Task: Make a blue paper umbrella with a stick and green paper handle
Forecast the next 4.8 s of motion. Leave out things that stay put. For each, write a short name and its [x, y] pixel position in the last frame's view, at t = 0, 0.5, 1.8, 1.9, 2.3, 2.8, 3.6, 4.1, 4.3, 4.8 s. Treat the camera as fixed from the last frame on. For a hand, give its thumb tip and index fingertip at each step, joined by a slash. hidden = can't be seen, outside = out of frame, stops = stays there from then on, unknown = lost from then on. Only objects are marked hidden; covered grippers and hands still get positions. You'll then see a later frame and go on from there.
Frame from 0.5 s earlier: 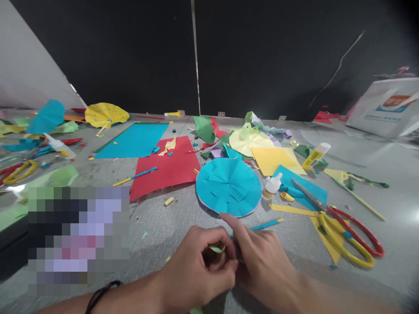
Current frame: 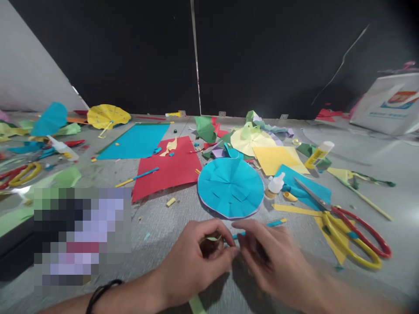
light green paper strip: [196, 304] [190, 300] [183, 304] [183, 304] [183, 303] [183, 303] [183, 301] [182, 300] [182, 296] [184, 307]
thin white tape backing scrap: hidden hidden hidden hidden hidden hidden [243, 281] [243, 270] hidden hidden
left hand: [239, 251]/[232, 253] [240, 244]/[231, 246] [251, 269]/[237, 261] [253, 268]/[237, 262] [251, 273]/[236, 262] [254, 273]/[235, 266] [253, 285]/[234, 267] [253, 278]/[234, 264] [249, 261]/[230, 252] [239, 247]/[230, 251]
right hand: [245, 242]/[234, 232] [242, 247]/[234, 242] [247, 261]/[247, 264] [247, 262]/[247, 265] [246, 266]/[243, 261] [248, 271]/[251, 275] [254, 299]/[253, 283] [252, 268]/[254, 277] [257, 270]/[258, 279] [233, 267]/[231, 267]

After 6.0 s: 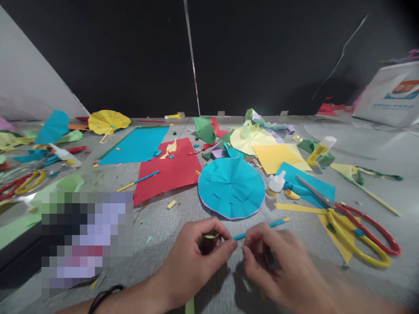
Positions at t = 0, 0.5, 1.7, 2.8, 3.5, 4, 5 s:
light green paper strip: [190, 306] [187, 301] [185, 296] [184, 299] [183, 302] [183, 302] [188, 302]
left hand: [237, 241]/[229, 251] [237, 236]/[225, 243] [236, 234]/[223, 243] [244, 237]/[229, 246] [249, 247]/[234, 253] [247, 243]/[234, 255] [247, 243]/[234, 255]
right hand: [248, 245]/[247, 254] [251, 234]/[253, 239] [250, 239]/[243, 239] [246, 266]/[245, 267] [244, 256]/[243, 260] [247, 255]/[248, 265] [248, 253]/[247, 262]

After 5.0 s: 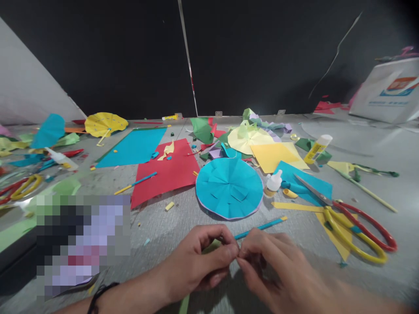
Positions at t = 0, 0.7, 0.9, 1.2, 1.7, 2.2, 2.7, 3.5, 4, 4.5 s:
light green paper strip: [185, 304] [187, 295] [187, 293] [187, 287] [194, 292] [197, 294] [199, 311] [199, 290] [200, 293] [201, 279]
left hand: [243, 244]/[232, 256] [233, 226]/[223, 241] [220, 212]/[229, 233] [217, 212]/[235, 224] [222, 223]/[241, 214] [226, 223]/[242, 211] [233, 241]/[250, 219] [220, 219]/[238, 208] [221, 222]/[242, 210] [215, 215]/[236, 205]
right hand: [245, 254]/[244, 263] [249, 248]/[237, 240] [252, 248]/[233, 236] [243, 238]/[237, 235] [245, 238]/[235, 238] [250, 232]/[238, 235] [249, 248]/[240, 253] [247, 240]/[239, 236] [253, 236]/[243, 241] [249, 230]/[241, 230]

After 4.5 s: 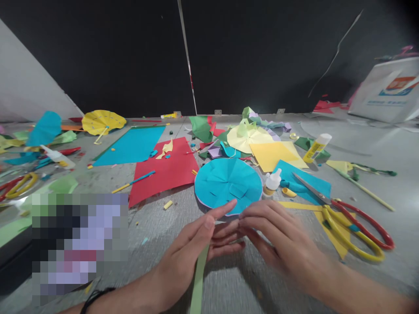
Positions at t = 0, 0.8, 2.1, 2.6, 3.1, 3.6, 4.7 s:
light green paper strip: [199, 277] [197, 280] [196, 303] [199, 304] [196, 280] hidden hidden
left hand: [214, 213]/[235, 203] [215, 211]/[237, 205] [217, 229]/[235, 211] [222, 229]/[240, 216] [207, 214]/[231, 203] [225, 305]/[255, 245] [243, 289]/[248, 294]
right hand: [248, 229]/[239, 229] [253, 215]/[252, 219] [249, 228]/[238, 227] [255, 219]/[249, 225] [249, 231]/[238, 231] [258, 216]/[253, 219] [242, 250]/[235, 251]

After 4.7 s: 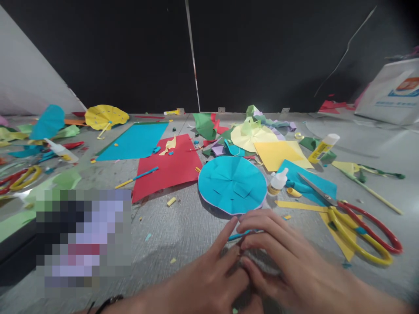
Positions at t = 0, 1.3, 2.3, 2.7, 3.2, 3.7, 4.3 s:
light green paper strip: hidden [238, 309] [238, 303] [228, 295] [215, 284] [200, 272] [202, 265]
thin white tape backing scrap: hidden hidden [243, 252] [244, 249] [245, 246] [246, 242] [237, 243]
left hand: [249, 288]/[253, 294] [242, 279]/[256, 295] [243, 277]/[253, 288] [254, 297]/[251, 286] [225, 244]/[244, 269] [213, 210]/[238, 220] [213, 208]/[239, 220]
right hand: [249, 250]/[241, 250] [244, 256]/[238, 260] [251, 241]/[245, 249] [255, 232]/[251, 237] [256, 239]/[251, 247] [259, 246]/[253, 257] [255, 243]/[240, 238]

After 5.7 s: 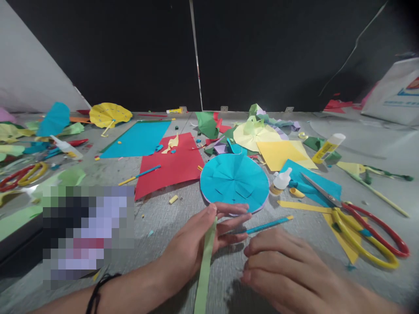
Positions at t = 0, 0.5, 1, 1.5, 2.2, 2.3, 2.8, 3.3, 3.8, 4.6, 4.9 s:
light green paper strip: [206, 264] [203, 260] [206, 263] [212, 272] [259, 269] [256, 267] [259, 245] [257, 255] [262, 262] [275, 254] [288, 229]
left hand: [216, 203]/[240, 213] [211, 197]/[235, 208] [213, 198]/[239, 200] [219, 212]/[248, 208] [238, 225]/[239, 215] [244, 242]/[238, 229] [240, 243]/[232, 243] [234, 263]/[234, 261] [236, 268]/[235, 266] [240, 259]/[230, 257] [237, 245]/[225, 244]
right hand: [260, 282]/[243, 282] [260, 212]/[259, 210] [260, 219]/[249, 213] [240, 269]/[227, 266] [241, 244]/[251, 249] [243, 249]/[255, 259] [246, 241]/[250, 246] [248, 260]/[244, 268] [252, 264]/[251, 274] [268, 255]/[269, 257] [271, 225]/[291, 230]

